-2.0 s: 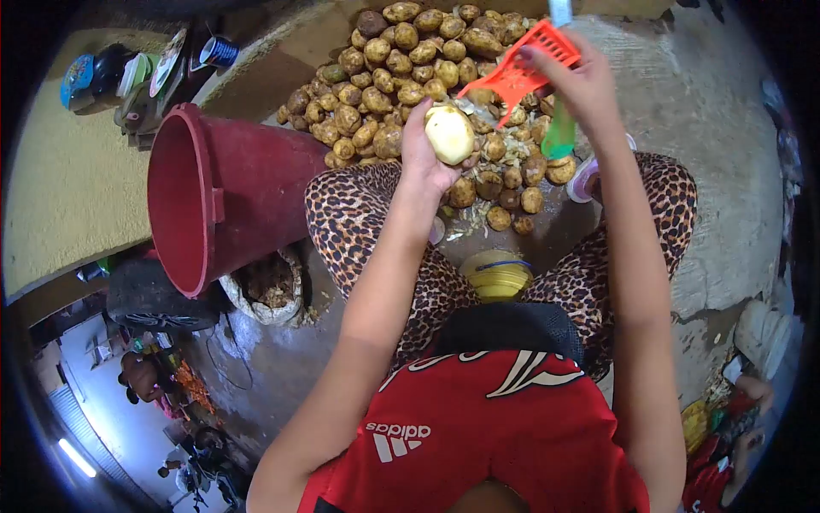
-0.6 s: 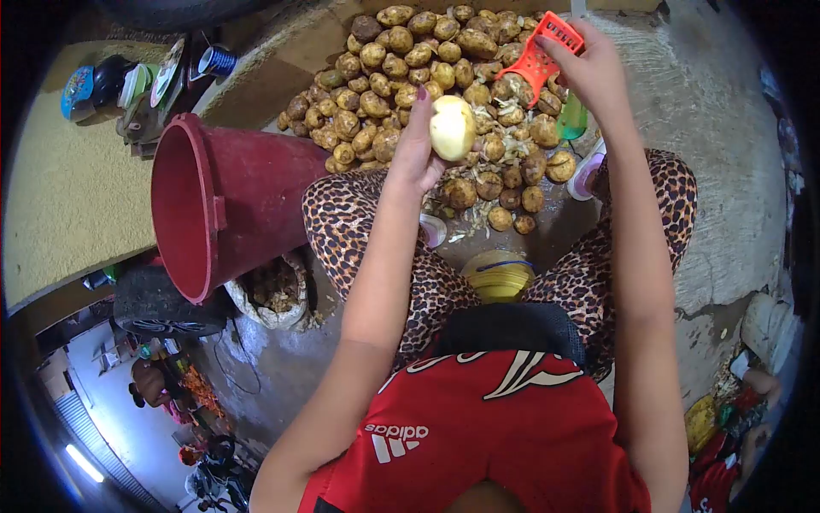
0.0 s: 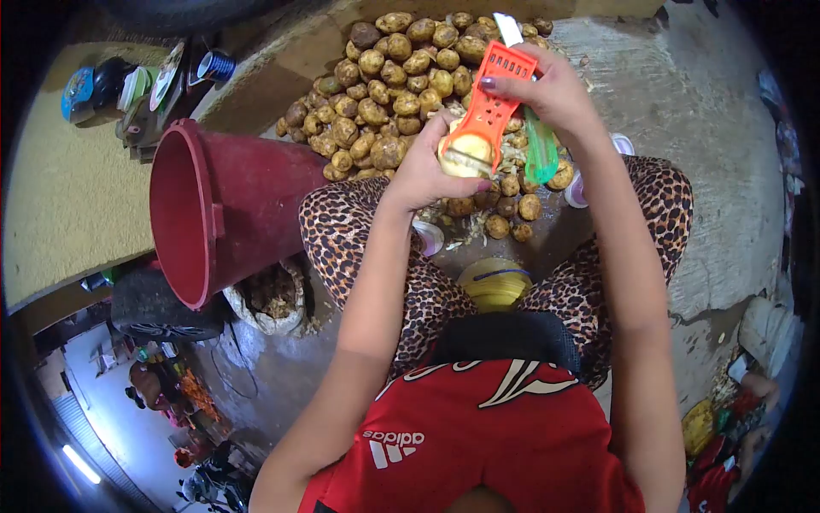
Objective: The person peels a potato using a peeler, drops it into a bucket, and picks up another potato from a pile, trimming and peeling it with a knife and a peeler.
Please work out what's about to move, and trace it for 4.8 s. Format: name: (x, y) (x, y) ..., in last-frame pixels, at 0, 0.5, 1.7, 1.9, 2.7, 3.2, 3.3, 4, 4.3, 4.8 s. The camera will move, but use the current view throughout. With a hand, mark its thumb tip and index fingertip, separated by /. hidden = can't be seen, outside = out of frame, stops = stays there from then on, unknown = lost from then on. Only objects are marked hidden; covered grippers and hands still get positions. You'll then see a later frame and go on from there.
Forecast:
orange plastic peeler: (491, 105) (535, 65) (473, 122) (483, 96) (518, 62) (510, 62) (486, 89) (463, 103) (511, 51) (517, 58)
green-handled knife: (537, 136) (565, 110) (515, 149) (523, 130) (548, 107) (544, 107) (529, 127) (504, 142) (539, 98) (545, 102)
roundish peeled potato: (465, 156) (466, 160) (442, 140) (451, 149) (462, 156) (448, 146) (445, 144) (431, 133) (436, 139) (445, 133)
left hand: (488, 187)/(473, 133) (480, 194)/(474, 135) (417, 110)/(457, 110) (422, 114)/(462, 117) (448, 125)/(474, 124) (426, 121)/(459, 114) (423, 120)/(454, 112) (401, 112)/(437, 106) (403, 110)/(440, 108) (405, 111)/(446, 110)
right hand: (490, 81)/(493, 60) (530, 45)/(538, 32) (471, 101)/(478, 84) (482, 77)/(489, 58) (512, 57)/(517, 47) (514, 44)/(518, 31) (493, 58)/(498, 42) (464, 80)/(475, 64) (515, 33)/(520, 23) (525, 39)/(527, 37)

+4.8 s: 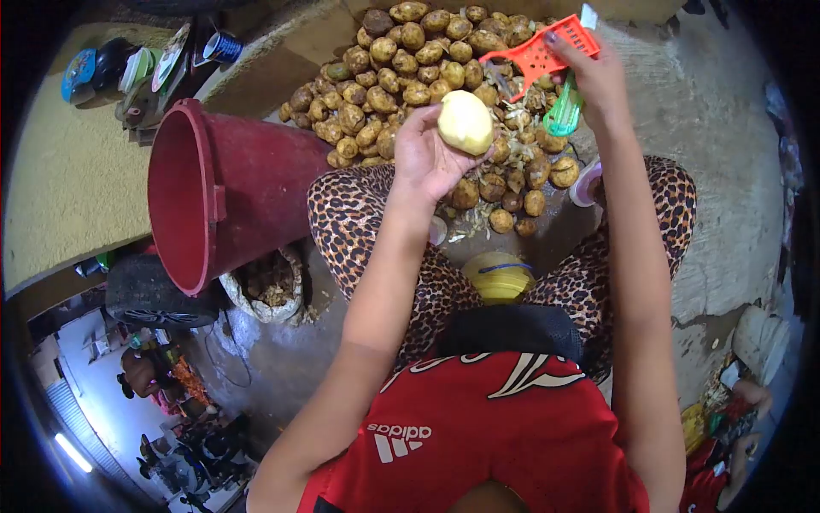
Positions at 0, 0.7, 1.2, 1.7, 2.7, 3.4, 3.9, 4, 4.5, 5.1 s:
orange plastic peeler: (542, 55) (528, 88) (512, 100) (496, 99) (480, 141) (506, 113) (473, 201) (466, 220) stops
green-handled knife: (566, 100) (562, 123) (548, 127) (530, 120) (490, 86) (547, 137) (494, 159) (463, 180) stops
roundish peeled potato: (465, 123) (458, 121) (309, 126) (212, 188) hidden hidden hidden hidden hidden hidden
large oblong potato: (351, 118) (351, 118) (351, 118) (351, 118) (351, 119) (402, 134) (426, 163) (430, 158) (437, 154) (431, 151)
left hand: (427, 98)/(467, 100) (488, 152)/(440, 99) (339, 141)/(288, 120) (219, 210)/(216, 203) (369, 137)/(364, 126) (349, 106)/(397, 102) (391, 133)/(433, 136) (395, 136)/(431, 138) (407, 133)/(431, 127) (396, 131)/(412, 121)
right hand: (552, 37)/(553, 35) (524, 69)/(531, 65) (514, 78)/(517, 68) (496, 83)/(499, 76) (481, 124)/(488, 124) (516, 81)/(512, 78) (486, 203)/(483, 190) (484, 217)/(480, 207) (486, 216)/(485, 208) (490, 215)/(487, 207)

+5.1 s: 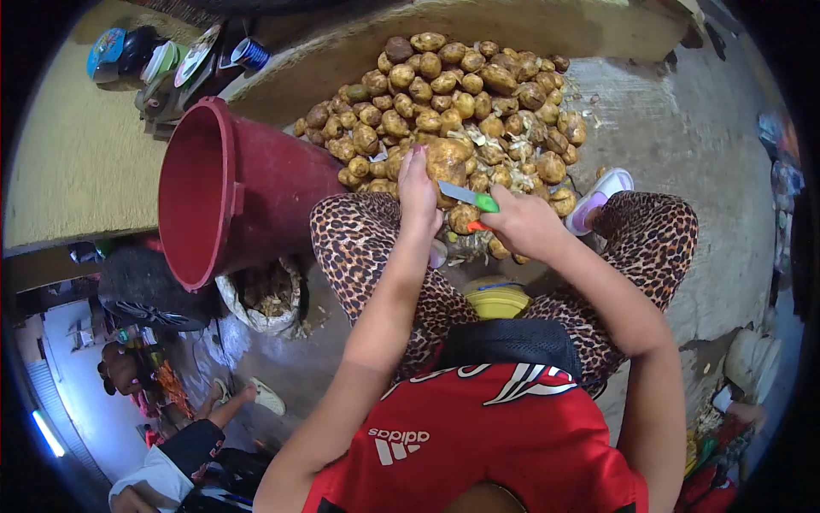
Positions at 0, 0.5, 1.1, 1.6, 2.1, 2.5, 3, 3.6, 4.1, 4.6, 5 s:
orange plastic peeler: (477, 227) (474, 212) (474, 212) (484, 210) (517, 228) (515, 217) (503, 224) (490, 229) (486, 225) (513, 203) (563, 121)
green-handled knife: (474, 199) (475, 190) (483, 190) (485, 178) (505, 175) (509, 168) (503, 179) (496, 187) (494, 187) (517, 156) (576, 145)
large oblong potato: (445, 169) (452, 169) (457, 176) (459, 169) (464, 163) (465, 163) (469, 168) (472, 170) (473, 169) (456, 153) (473, 154)
left hand: (417, 147)/(430, 140) (423, 147)/(438, 141) (442, 152)/(462, 153) (442, 146)/(465, 151) (447, 134)/(463, 136) (456, 141)/(471, 141) (461, 147)/(477, 149) (461, 148)/(477, 151) (461, 148)/(479, 148) (442, 133)/(465, 139) (464, 136)/(475, 135)
right hand: (496, 227)/(494, 221) (494, 216)/(490, 212) (498, 215)/(490, 211) (499, 213)/(496, 205) (514, 221)/(520, 216) (514, 213)/(527, 206) (502, 222)/(516, 217) (491, 226)/(494, 222) (488, 225)/(491, 220) (519, 204)/(520, 195) (577, 104)/(569, 105)

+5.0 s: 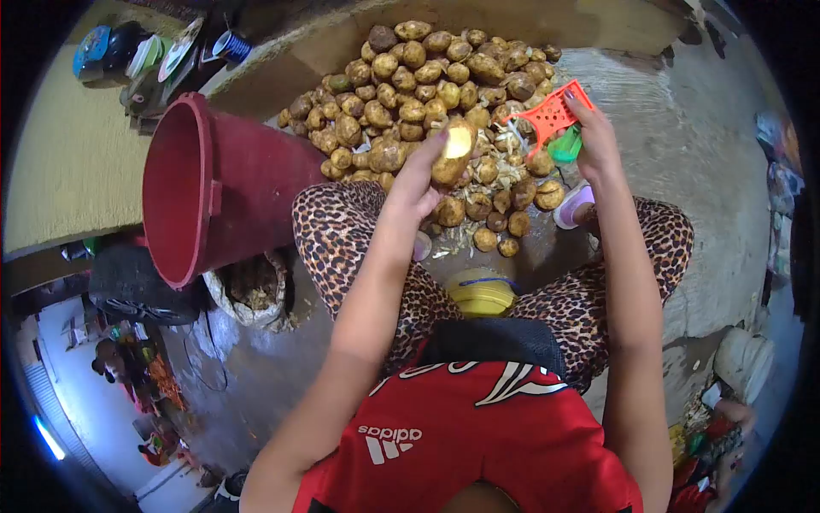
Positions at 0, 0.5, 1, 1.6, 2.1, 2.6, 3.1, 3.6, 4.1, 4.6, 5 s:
orange plastic peeler: (552, 115) (525, 111) (551, 98) (560, 101) (552, 112) (548, 108) (546, 116) (563, 102) (520, 141) (542, 112) (526, 139)
green-handled knife: (566, 141) (546, 139) (573, 123) (576, 132) (568, 136) (576, 85) (560, 143) (601, 79) (547, 157) (562, 140) (554, 156)
large oblong potato: (452, 151) (480, 172) (471, 170) (466, 166) (461, 167) (455, 159) (472, 173) (480, 179) (487, 181) (483, 191) (491, 180)
left hand: (444, 131)/(457, 130) (498, 207)/(480, 150) (479, 206)/(477, 151) (478, 191)/(465, 150) (464, 154)/(467, 144) (448, 178)/(441, 134) (489, 204)/(481, 155) (496, 213)/(489, 165) (502, 215)/(493, 163) (497, 228)/(498, 174) (495, 221)/(498, 159)
right hand: (568, 97)/(560, 98) (526, 98)/(527, 93) (556, 83)/(551, 76) (560, 90)/(568, 77) (556, 96)/(557, 92) (547, 107)/(558, 94) (551, 97)/(544, 93) (562, 95)/(572, 86) (525, 119)/(523, 109) (543, 102)/(547, 92) (527, 120)/(525, 112)

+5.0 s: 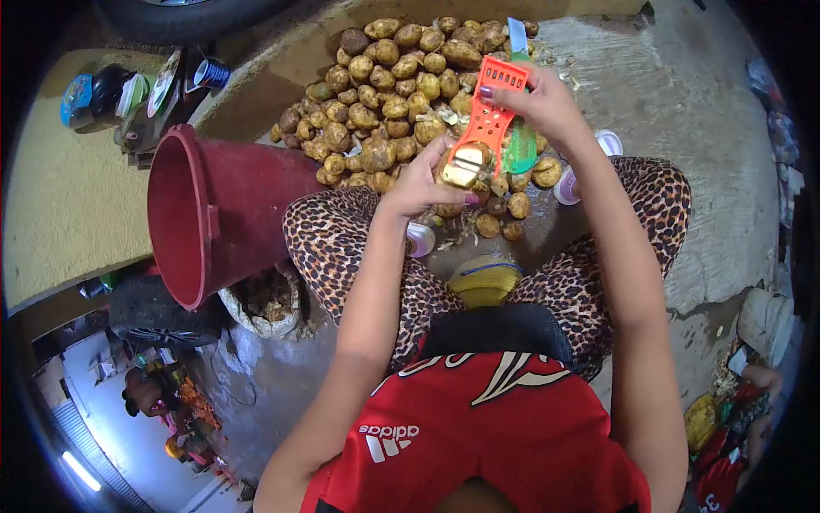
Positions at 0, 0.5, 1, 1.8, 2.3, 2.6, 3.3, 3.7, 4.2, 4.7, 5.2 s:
orange plastic peeler: (488, 118) (529, 76) (458, 140) (498, 85) (464, 132) (537, 51) (548, 50) (536, 62) (480, 112) (532, 63) (516, 78)
green-handled knife: (520, 131) (546, 103) (492, 82) (520, 111) (497, 141) (556, 80) (566, 81) (553, 89) (501, 134) (555, 91) (542, 109)
large oblong potato: (464, 165) (444, 147) (440, 148) (452, 158) (439, 149) (449, 155) (459, 165) (459, 165) (444, 153) stops
left hand: (473, 206)/(469, 143) (452, 167)/(461, 135) (417, 123)/(458, 119) (424, 129)/(466, 133) (415, 126)/(456, 119) (417, 125)/(459, 130) (435, 132)/(471, 143) (428, 129)/(460, 136) (418, 125)/(454, 124) (429, 131)/(463, 134) (428, 130)/(456, 130)
right hand: (484, 99)/(484, 91) (535, 57)/(535, 56) (459, 122)/(464, 107) (503, 73)/(506, 61) (466, 116)/(470, 102) (536, 44)/(540, 37) (556, 41)/(555, 32) (536, 49)/(541, 43) (476, 103)/(479, 90) (537, 51)/(540, 42) (517, 64)/(517, 51)

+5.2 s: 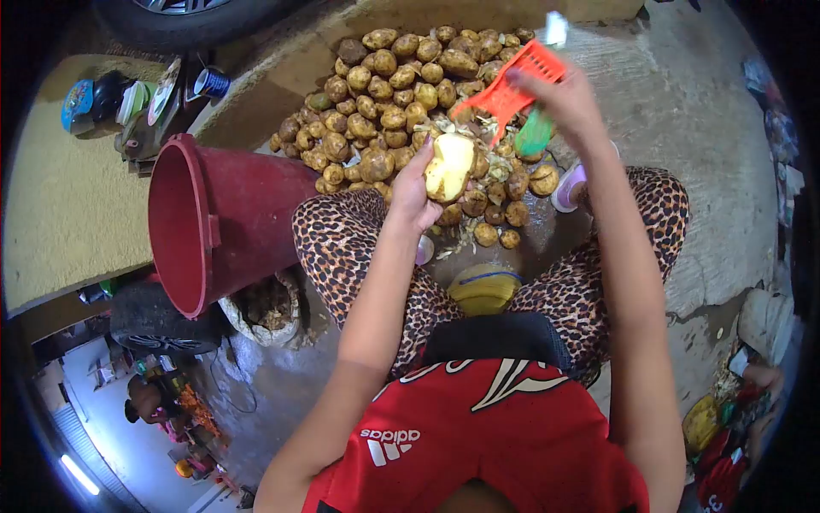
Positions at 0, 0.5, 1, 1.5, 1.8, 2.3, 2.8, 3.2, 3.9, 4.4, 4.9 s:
orange plastic peeler: (512, 90) (493, 114) (520, 77) (536, 68) (509, 91) (460, 148) (521, 77) (544, 59) (481, 124) (479, 128) (493, 110)
green-handled knife: (538, 121) (518, 138) (541, 107) (555, 99) (532, 118) (492, 162) (547, 105) (562, 94) (510, 144) (510, 151) (518, 135)
large oblong potato: (448, 167) (440, 159) (444, 162) (450, 169) (448, 168) (435, 156) (445, 165) (452, 167) (447, 166) (442, 162) (450, 168)
left hand: (427, 142)/(454, 141) (407, 134)/(452, 134) (418, 132)/(448, 133) (423, 138)/(454, 142) (422, 134)/(463, 148) (415, 134)/(446, 129) (425, 138)/(451, 140) (431, 142)/(458, 143) (430, 137)/(457, 136) (420, 138)/(452, 140) (434, 134)/(467, 141)
right hand: (513, 76)/(514, 62) (491, 102)/(492, 88) (515, 73)/(518, 62) (534, 60)/(536, 53) (510, 81)/(512, 69) (461, 144)/(461, 125) (526, 65)/(525, 54) (552, 48)/(548, 40) (481, 111)/(485, 96) (478, 114)/(478, 99) (490, 98)/(495, 87)

